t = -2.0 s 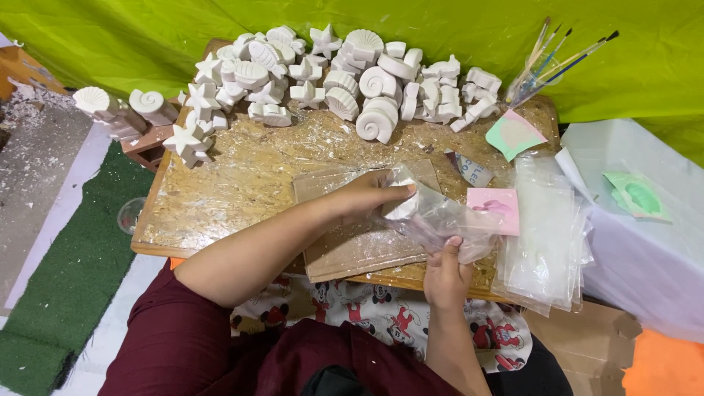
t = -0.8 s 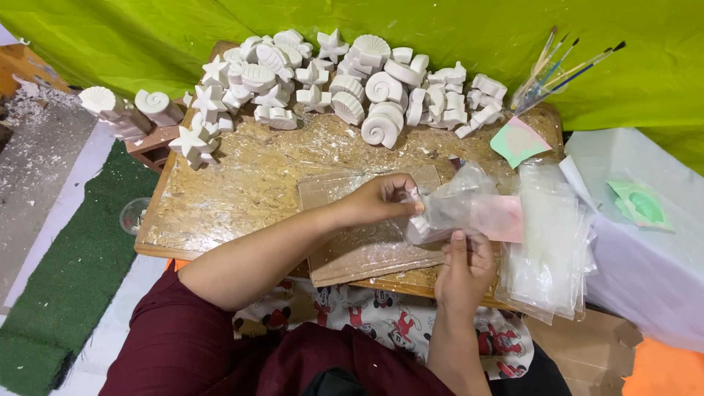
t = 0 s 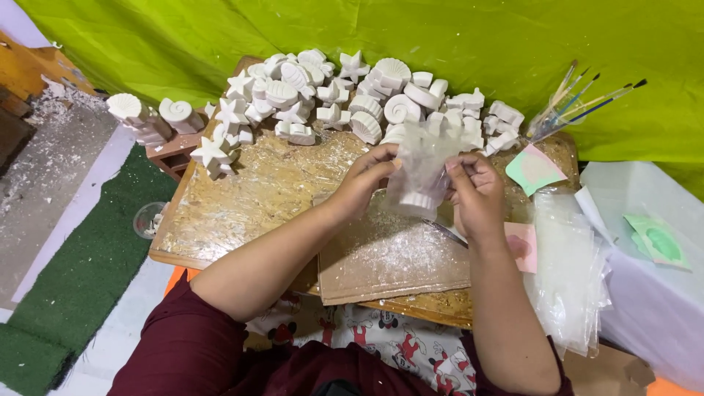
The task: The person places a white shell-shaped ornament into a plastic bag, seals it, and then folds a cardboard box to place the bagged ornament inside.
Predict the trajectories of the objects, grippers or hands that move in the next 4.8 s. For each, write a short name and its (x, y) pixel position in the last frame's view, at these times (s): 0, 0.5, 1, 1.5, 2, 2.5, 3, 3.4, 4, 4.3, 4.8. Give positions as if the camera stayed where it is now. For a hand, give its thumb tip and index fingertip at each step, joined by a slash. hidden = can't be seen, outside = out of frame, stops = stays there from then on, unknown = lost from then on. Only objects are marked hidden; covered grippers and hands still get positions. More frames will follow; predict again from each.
white shell-shaped ornament: (417, 202) (414, 204) (413, 192) (410, 193) (409, 221) (398, 224) (398, 230) (398, 229) (397, 229) (396, 231) (396, 250)
clear plastic bag: (424, 171) (418, 170) (419, 171) (420, 177) (408, 236) (398, 244) (396, 251) (396, 248) (396, 246) (396, 244) (396, 257)
left hand: (399, 162)/(411, 154) (393, 150)/(397, 150) (393, 147)/(394, 141) (397, 156)/(404, 145) (394, 242)/(413, 233) (377, 271)/(372, 263) (367, 274)/(380, 240) (364, 277)/(379, 259) (372, 268)/(369, 253) (375, 260)/(371, 254) (374, 265)/(374, 258)
right hand: (456, 159)/(455, 162) (451, 169)/(449, 174) (451, 171)/(452, 173) (459, 178)/(456, 187) (433, 251)/(426, 261) (423, 270)/(425, 272) (428, 267)/(432, 266) (413, 269)/(408, 265) (398, 282)/(407, 260) (414, 271)/(406, 265) (423, 268)/(422, 266)

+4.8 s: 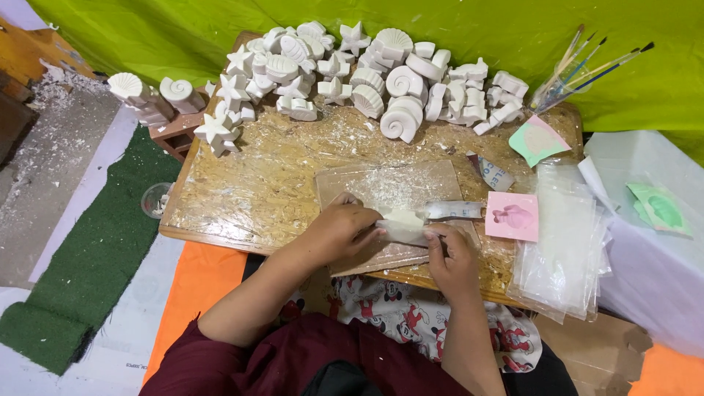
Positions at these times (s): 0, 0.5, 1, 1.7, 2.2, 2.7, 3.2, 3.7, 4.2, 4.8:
white shell-shaped ornament: (401, 219) (403, 223) (392, 222) (394, 222) (398, 220) (404, 216) (407, 221) (393, 200) (363, 178) (366, 179)
clear plastic bag: (401, 225) (403, 227) (392, 223) (394, 224) (398, 222) (406, 220) (408, 223) (390, 201) (362, 182) (370, 182)
left hand: (380, 234)/(380, 227) (376, 223)/(390, 210) (375, 222)/(387, 208) (385, 235)/(389, 220) (383, 238)/(389, 213) (385, 232)/(395, 218) (387, 230)/(393, 213) (374, 206)/(373, 194) (352, 177)/(331, 162) (351, 194)/(334, 166)
right hand: (428, 235)/(427, 234) (426, 227)/(430, 230) (389, 248)/(392, 220) (382, 258)/(391, 219) (392, 245)/(404, 214) (402, 243)/(410, 220) (403, 245)/(415, 224) (409, 242)/(429, 214) (422, 241)/(436, 219) (663, 309)/(668, 304)

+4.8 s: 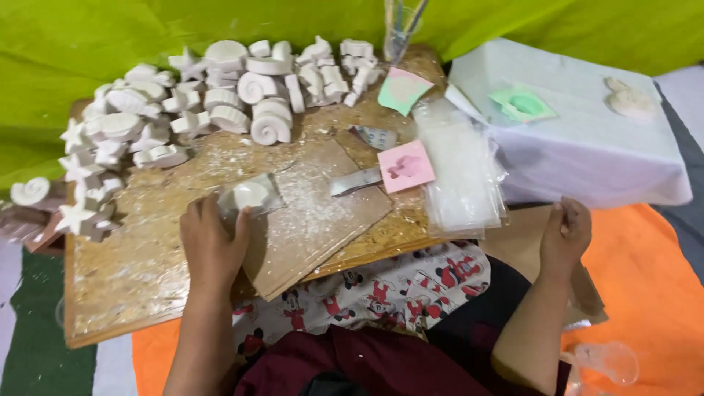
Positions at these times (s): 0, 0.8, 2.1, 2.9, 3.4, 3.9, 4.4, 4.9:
white shell-shaped ornament: (252, 194) (271, 183) (230, 195) stops
clear plastic bag: (252, 196) (272, 185) (224, 200) stops
brown cardboard folding box: (539, 259) (556, 285) (597, 290) (422, 214) (395, 192) (340, 161) (339, 157) (338, 167)
left hand: (247, 212)/(221, 191) (261, 203)/(235, 187) (268, 208)/(253, 179) (368, 263)/(353, 203) (336, 216)/(311, 186) (292, 190)/(252, 171) (293, 200)/(247, 175) (317, 233)/(257, 186)
right hand: (560, 206)/(562, 200) (486, 242)/(490, 235) (682, 328)/(639, 328) (338, 255)/(346, 216) (361, 259)/(370, 213) (362, 309)/(352, 249) (368, 279)/(366, 273) (375, 261)/(373, 258)

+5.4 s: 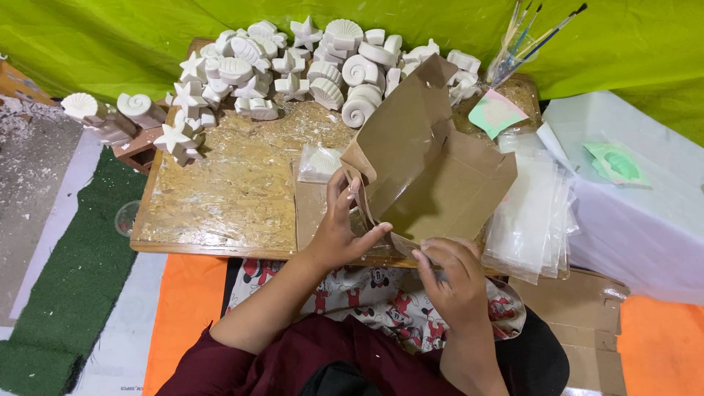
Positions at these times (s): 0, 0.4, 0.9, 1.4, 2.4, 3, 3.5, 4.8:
brown cardboard folding box: (427, 163) (430, 160) (430, 158) (434, 155) (427, 147) (423, 153) (418, 155) (406, 157)
left hand: (386, 227)/(361, 181) (388, 230)/(362, 187) (389, 226)/(359, 179) (387, 224)/(366, 184) (383, 221)/(342, 171) (358, 233)/(370, 213) (356, 215)/(376, 203) (357, 212)/(352, 198)
right hand: (415, 253)/(424, 251) (412, 249)/(417, 250) (402, 236)/(398, 237) (397, 241)/(389, 235) (392, 247)/(398, 252) (405, 245)/(412, 249) (411, 246)/(421, 249) (417, 250)/(425, 253)

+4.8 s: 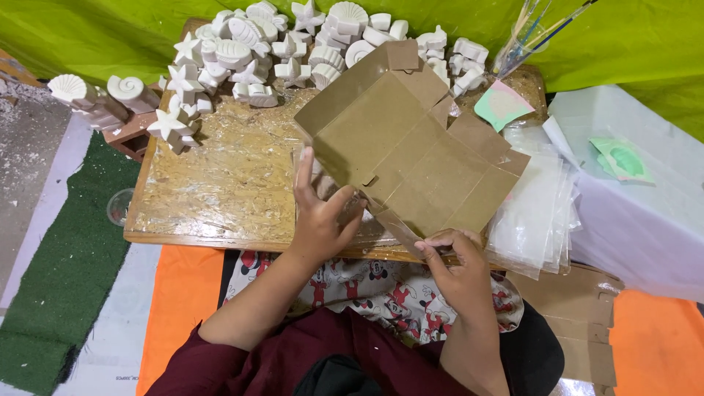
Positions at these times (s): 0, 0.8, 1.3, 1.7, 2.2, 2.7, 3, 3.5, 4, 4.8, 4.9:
brown cardboard folding box: (412, 148) (415, 144) (413, 148) (413, 144) (414, 146) (416, 148) (418, 151) (436, 163) (447, 151) (452, 160) (449, 160)
left hand: (360, 205)/(356, 191) (379, 218)/(379, 215) (382, 215)/(374, 218) (387, 220)/(381, 223) (388, 223)/(384, 221) (388, 229)/(390, 224) (380, 236)/(390, 241) (378, 233)/(396, 251) (380, 228)/(377, 187) (353, 195)/(356, 186) (349, 192)/(353, 183)
right hand: (421, 245)/(430, 247) (409, 244)/(418, 248) (405, 243)/(416, 248) (400, 243)/(408, 249) (400, 242)/(407, 248) (416, 242)/(418, 240) (514, 214)/(548, 209) (517, 213)/(556, 196) (517, 224)/(551, 213) (444, 278)/(484, 244) (443, 289)/(462, 242)

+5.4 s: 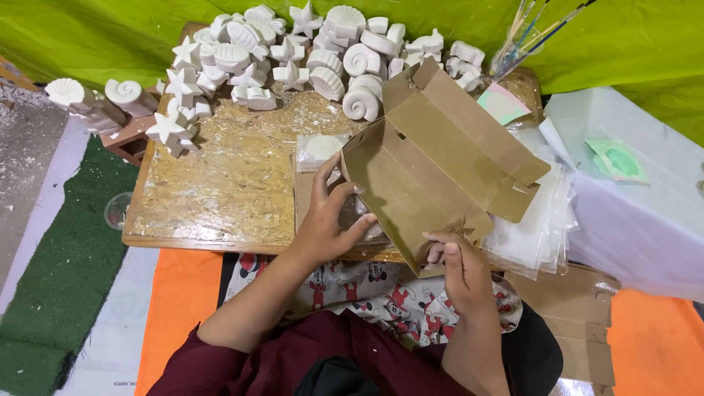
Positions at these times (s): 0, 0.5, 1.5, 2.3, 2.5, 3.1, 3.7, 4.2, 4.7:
brown cardboard folding box: (438, 165) (435, 166) (452, 166) (449, 166) (448, 165) (449, 164) (443, 160) (441, 156) (446, 162)
left hand: (374, 216)/(361, 191) (369, 220)/(354, 197) (383, 231)/(375, 221) (381, 227)/(361, 226) (383, 229)/(365, 228) (384, 236)/(371, 235) (386, 239)/(370, 240) (383, 227)/(371, 235) (385, 230)/(372, 232)
right hand: (454, 245)/(427, 235) (477, 243)/(468, 229) (432, 235)/(428, 232) (425, 235)/(420, 234) (421, 236)/(417, 234) (419, 234)/(418, 235) (404, 236)/(408, 242) stops

